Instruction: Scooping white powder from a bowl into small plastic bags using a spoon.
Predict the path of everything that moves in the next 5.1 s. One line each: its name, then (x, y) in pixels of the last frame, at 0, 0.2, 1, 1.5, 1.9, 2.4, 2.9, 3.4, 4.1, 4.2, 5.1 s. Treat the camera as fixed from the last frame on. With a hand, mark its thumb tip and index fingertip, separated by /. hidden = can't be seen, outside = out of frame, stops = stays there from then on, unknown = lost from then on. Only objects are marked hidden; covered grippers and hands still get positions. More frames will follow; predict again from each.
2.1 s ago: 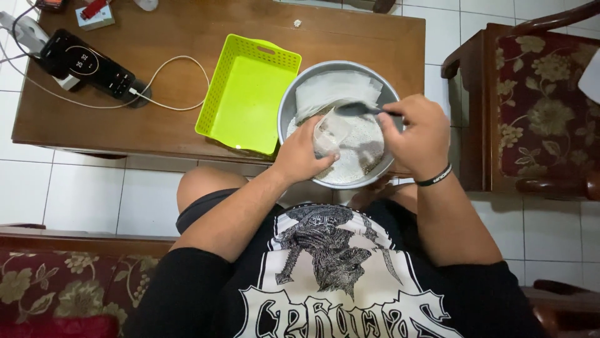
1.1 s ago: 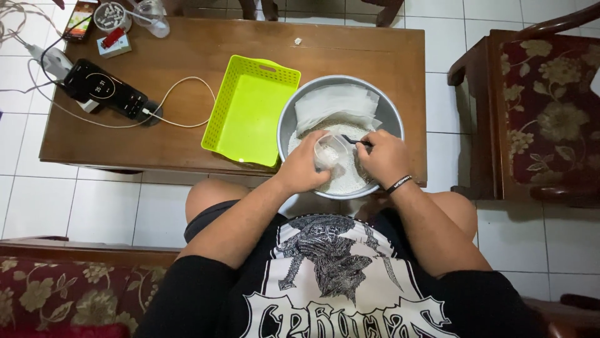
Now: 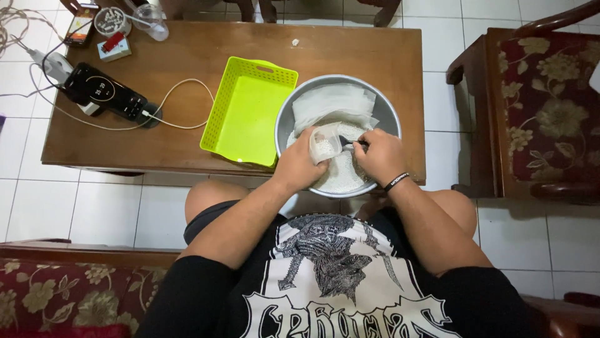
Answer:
black spoon: (352, 143) (351, 146) (373, 140) (349, 131) (369, 139) (349, 170) (376, 147) (352, 131) (362, 157) (356, 163) (382, 138)
right hand: (355, 145)/(360, 142) (354, 145)/(358, 145) (382, 138)/(386, 140) (359, 132)/(363, 129) (381, 140)/(385, 139) (355, 165)/(359, 165) (384, 143)/(389, 146) (359, 135)/(364, 132) (372, 154)/(374, 154) (365, 161)/(367, 161) (395, 138)/(399, 137)

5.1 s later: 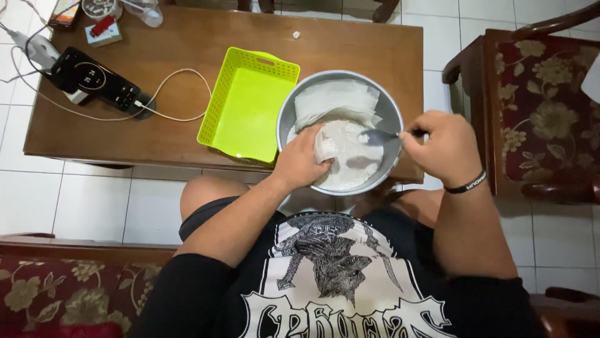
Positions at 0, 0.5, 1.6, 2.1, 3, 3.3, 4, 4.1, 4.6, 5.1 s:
black spoon: (389, 136) (355, 126) (354, 168) (377, 127) (350, 171) (355, 167) (361, 123) (364, 120) (360, 156) (373, 152)
right hand: (403, 136)/(406, 135) (369, 127)/(369, 123) (364, 163)/(365, 163) (392, 127)/(391, 122) (359, 167)/(361, 167) (365, 162)/(367, 162) (373, 125)/(376, 121) (376, 122)/(381, 117) (370, 155)/(373, 154) (382, 148)/(387, 147)

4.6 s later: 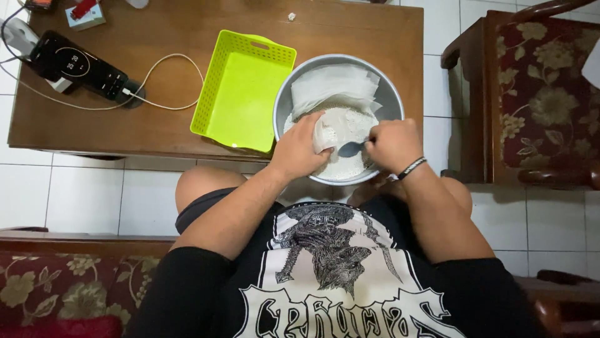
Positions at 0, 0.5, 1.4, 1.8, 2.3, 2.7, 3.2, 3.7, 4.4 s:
black spoon: (359, 145) (372, 140) (376, 128) (347, 161) (375, 140) (368, 114) (387, 107) (355, 120) (353, 130)
small translucent plastic bag: (325, 132) (326, 132) (326, 133) (326, 133) (327, 133) (330, 133) (324, 122) (319, 118) (319, 118)
left hand: (329, 152)/(322, 114) (330, 152)/(322, 114) (330, 153)/(322, 114) (330, 152)/(322, 115) (330, 152)/(322, 115) (330, 157)/(323, 113) (330, 145)/(317, 117) (322, 137)/(310, 112) (322, 139)/(310, 113)
right hand: (369, 143)/(372, 142) (382, 137)/(387, 135) (389, 126)/(392, 125) (355, 156)/(358, 156) (388, 135)/(388, 135) (383, 114)/(384, 111) (398, 110)/(400, 106) (362, 127)/(366, 126) (365, 131)/(363, 129)

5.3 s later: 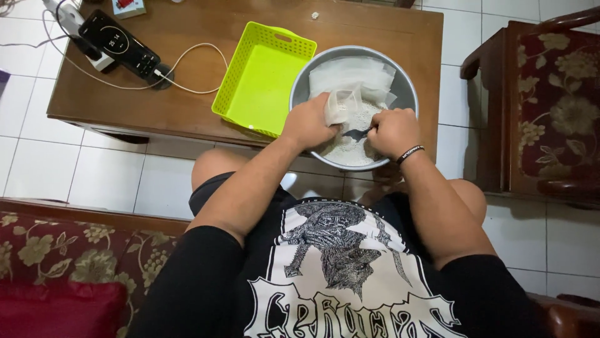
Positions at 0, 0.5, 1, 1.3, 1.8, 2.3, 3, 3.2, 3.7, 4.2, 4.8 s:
black spoon: (365, 132) (365, 137) (387, 124) (407, 101) (366, 94) (418, 88) (367, 145) (387, 127) (373, 91) (391, 96) (366, 123)
right hand: (374, 129)/(373, 131) (374, 133)/(374, 135) (404, 122)/(399, 123) (429, 99)/(419, 99) (386, 93)/(388, 97) (438, 95)/(433, 90) (381, 138)/(377, 139) (404, 121)/(401, 122) (394, 95)/(388, 91) (407, 105)/(404, 101) (378, 127)/(378, 125)

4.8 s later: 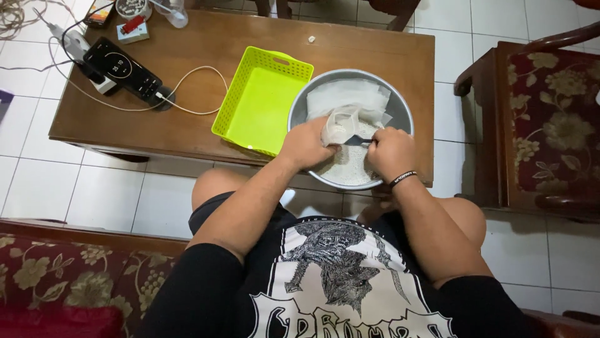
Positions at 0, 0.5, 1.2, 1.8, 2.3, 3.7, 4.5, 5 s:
black spoon: (363, 141) (360, 145) (362, 146) (371, 143) (396, 117) (357, 149) (395, 121) (365, 112)
right hand: (375, 145)/(375, 143) (372, 147)/(371, 147) (374, 146)/(373, 147) (387, 143)/(383, 143) (417, 118)/(410, 115) (366, 149)/(368, 151) (410, 117)/(409, 119) (381, 112)/(379, 110)

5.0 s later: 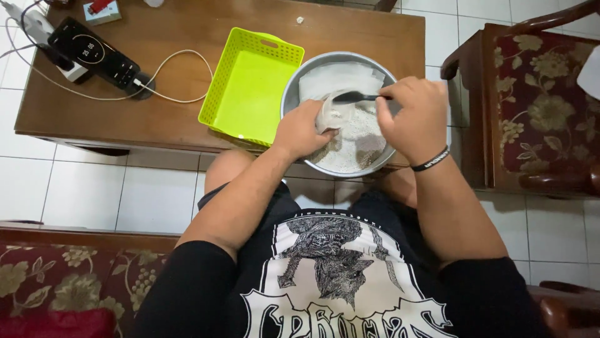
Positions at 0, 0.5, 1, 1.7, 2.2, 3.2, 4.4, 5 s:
black spoon: (363, 97) (352, 140) (350, 153) (367, 134) (396, 105) (355, 149) (395, 117) (373, 96)
right hand: (379, 96)/(377, 95) (362, 140)/(364, 138) (357, 148)/(357, 147) (379, 130)/(379, 131) (413, 102)/(408, 100) (366, 144)/(364, 143) (412, 113)/(409, 113) (391, 97)/(390, 96)

